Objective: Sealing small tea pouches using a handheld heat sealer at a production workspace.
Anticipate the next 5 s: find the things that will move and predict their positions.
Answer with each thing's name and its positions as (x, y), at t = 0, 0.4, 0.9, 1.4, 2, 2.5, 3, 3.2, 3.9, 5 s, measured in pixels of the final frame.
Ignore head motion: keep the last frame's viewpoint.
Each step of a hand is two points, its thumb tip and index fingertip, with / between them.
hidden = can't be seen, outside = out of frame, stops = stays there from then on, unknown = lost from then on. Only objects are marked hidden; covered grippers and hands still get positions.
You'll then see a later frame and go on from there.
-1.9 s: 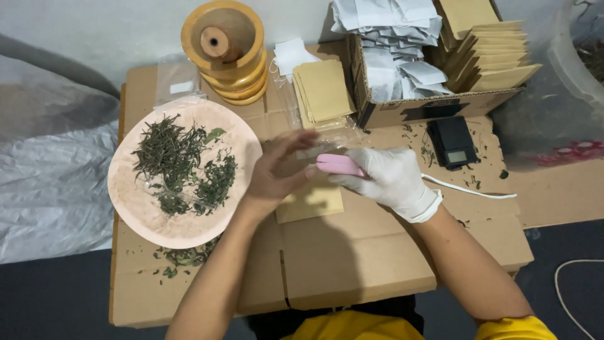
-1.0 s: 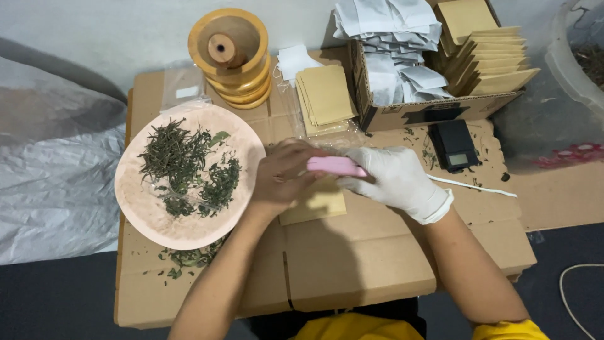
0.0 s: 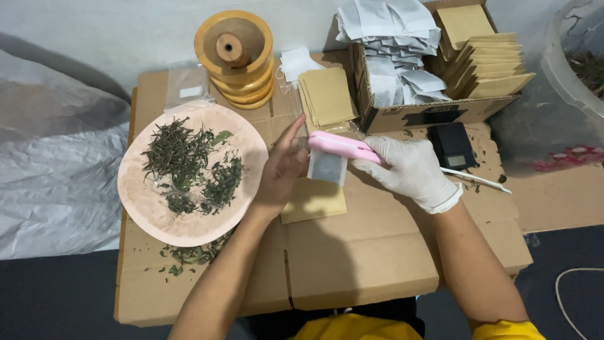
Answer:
pink handheld heat sealer: (359, 150) (354, 154) (352, 160) (350, 164) (356, 146) (341, 150) (344, 160) stops
white tea bag: (327, 166) (325, 172) (321, 177) (324, 178) (275, 142) (269, 140) (272, 146) (269, 146) (303, 164) (337, 209)
kraft paper pouch: (313, 199) (313, 199) (313, 199) (313, 199) (313, 199) (313, 199) (300, 205) (302, 203) (334, 148) (350, 143)
left hand: (307, 153)/(301, 119) (322, 164)/(297, 115) (320, 167)/(324, 158) (318, 169)/(325, 159) (281, 141)/(281, 143) (273, 133)/(279, 141) (274, 136)/(275, 162) (274, 135)/(274, 162) (312, 159)/(316, 141) (332, 204)/(338, 201)
right hand: (358, 160)/(364, 152) (353, 165)/(361, 155) (346, 173)/(355, 160) (347, 174)/(354, 161) (347, 164)/(355, 136) (312, 214)/(304, 169) (300, 228)/(290, 180) (306, 225)/(291, 178) (328, 178)/(334, 107) (357, 122)/(330, 124)

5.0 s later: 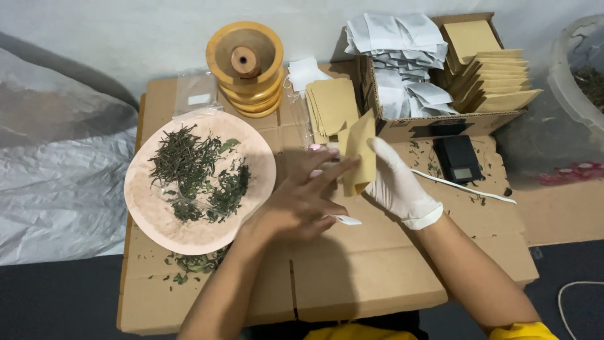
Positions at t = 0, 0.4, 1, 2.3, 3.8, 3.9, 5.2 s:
white tea bag: (345, 220) (342, 222) (333, 183) (378, 132) (348, 152) (347, 152) hidden
kraft paper pouch: (359, 154) (345, 177) (316, 156) (299, 153) (321, 157) (321, 157) (337, 170)
left hand: (340, 215)/(346, 212) (333, 218)/(348, 213) (335, 186)/(341, 177) (316, 168)/(308, 145) (318, 172)/(325, 158) (316, 170)/(326, 156) (329, 185)/(347, 166)
right hand: (367, 134)/(338, 135) (344, 149)/(322, 154) (347, 164)/(333, 153) (375, 139)/(376, 139) (346, 162)/(342, 150) (345, 163)/(342, 151) (355, 161)/(337, 154)

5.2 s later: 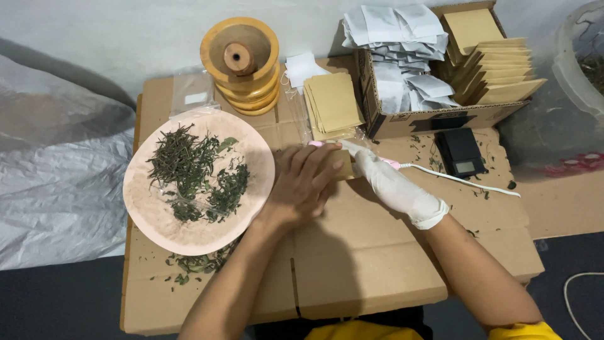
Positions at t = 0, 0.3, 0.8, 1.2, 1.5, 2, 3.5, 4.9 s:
kraft paper pouch: (338, 165) (340, 165) (341, 174) (337, 169) (335, 170) (337, 174) (333, 184) (340, 189)
left hand: (330, 181)/(348, 161) (333, 180)/(349, 160) (336, 180)/(352, 150) (323, 169)/(341, 142) (330, 173)/(340, 142) (341, 178)/(311, 129) (323, 161)/(320, 145) (335, 163)/(330, 161)
right hand: (356, 156)/(337, 150) (352, 157)/(342, 160) (343, 155)/(326, 147) (347, 159)/(329, 146) (352, 165)/(333, 150) (353, 157)/(365, 122) (344, 156)/(341, 145) (342, 164)/(343, 161)

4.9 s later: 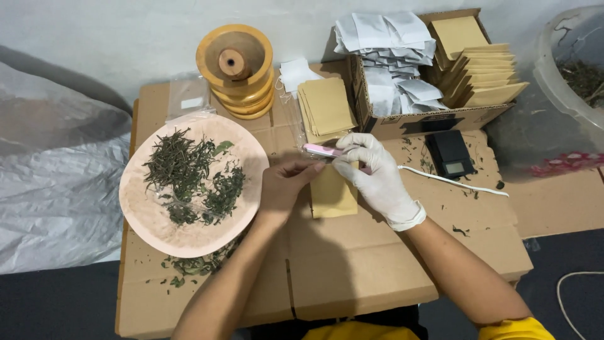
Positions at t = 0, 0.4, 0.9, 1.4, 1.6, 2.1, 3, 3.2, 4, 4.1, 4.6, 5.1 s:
pink handheld heat sealer: (338, 156) (338, 156) (344, 167) (343, 161) (345, 154) (344, 171) (361, 154) (343, 172) (358, 153) (349, 161) (337, 171) (336, 174)
kraft paper pouch: (333, 190) (324, 187) (293, 172) (296, 174) (302, 175) (311, 181) (259, 165) (282, 174) (316, 124) (308, 132) (305, 131) (300, 136)
left hand: (328, 164)/(323, 162) (317, 161)/(311, 157) (285, 152)/(283, 153) (292, 150)/(291, 149) (299, 155)/(297, 154) (312, 162)/(307, 160) (241, 143)/(239, 141) (276, 151)/(275, 151) (324, 181)/(320, 195) (324, 171)/(325, 180) (320, 164)/(325, 178) (321, 173)/(321, 180)
right hand: (335, 165)/(336, 162) (335, 163)/(338, 159) (336, 180)/(340, 146) (341, 167)/(342, 134) (347, 157)/(346, 121) (334, 175)/(349, 168) (352, 159)/(354, 148) (333, 177)/(332, 151) (350, 151)/(351, 155) (343, 156)/(346, 169) (331, 166)/(336, 185) (330, 171)/(332, 186)

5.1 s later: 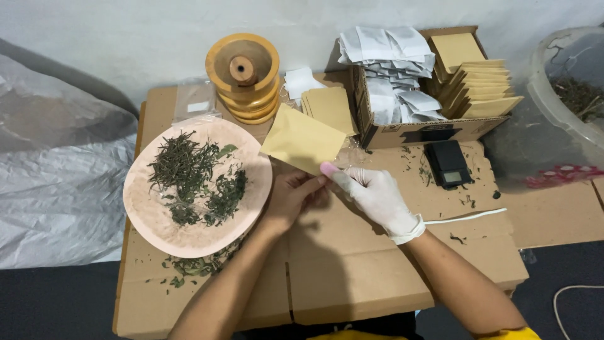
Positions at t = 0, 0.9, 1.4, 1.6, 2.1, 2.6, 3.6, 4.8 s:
pink handheld heat sealer: (340, 176) (407, 140) (349, 181) (349, 180) (342, 184) (354, 167) (359, 158) (347, 171)
kraft paper pouch: (304, 142) (311, 153) (304, 146) (309, 149) (305, 152) (310, 148) (307, 149) (307, 152)
left hand: (323, 178)/(323, 185) (333, 193)/(335, 203) (325, 185)/(327, 194) (327, 187)/(330, 191) (328, 189)/(325, 204) (329, 190)/(327, 203) (333, 182)/(333, 192) (329, 177)/(327, 191)
right hand: (332, 176)/(333, 191) (404, 123)/(393, 150) (334, 181)/(329, 172) (334, 184)/(331, 182) (330, 187)/(332, 196) (344, 164)/(345, 181) (352, 153)/(353, 170) (343, 171)/(343, 184)

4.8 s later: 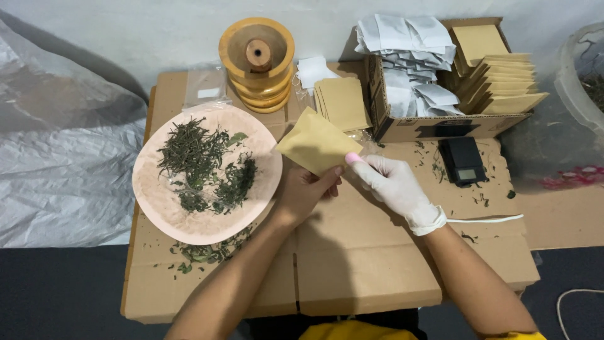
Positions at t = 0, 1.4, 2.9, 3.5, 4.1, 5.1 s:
pink handheld heat sealer: (360, 164) (376, 160) (390, 150) (364, 178) (401, 168) (378, 163)
kraft paper pouch: (319, 144) (330, 139) (326, 160) (317, 151) (347, 131) (333, 181)
left hand: (341, 170)/(338, 184) (351, 179)/(345, 182) (349, 197)/(349, 218) (347, 179)/(355, 193) (344, 182)/(337, 193) (327, 157)/(328, 156)
right hand: (355, 164)/(355, 177) (358, 168)/(364, 139) (371, 143)/(378, 121) (348, 172)/(343, 179) (383, 143)/(376, 150) (358, 170)/(360, 146)

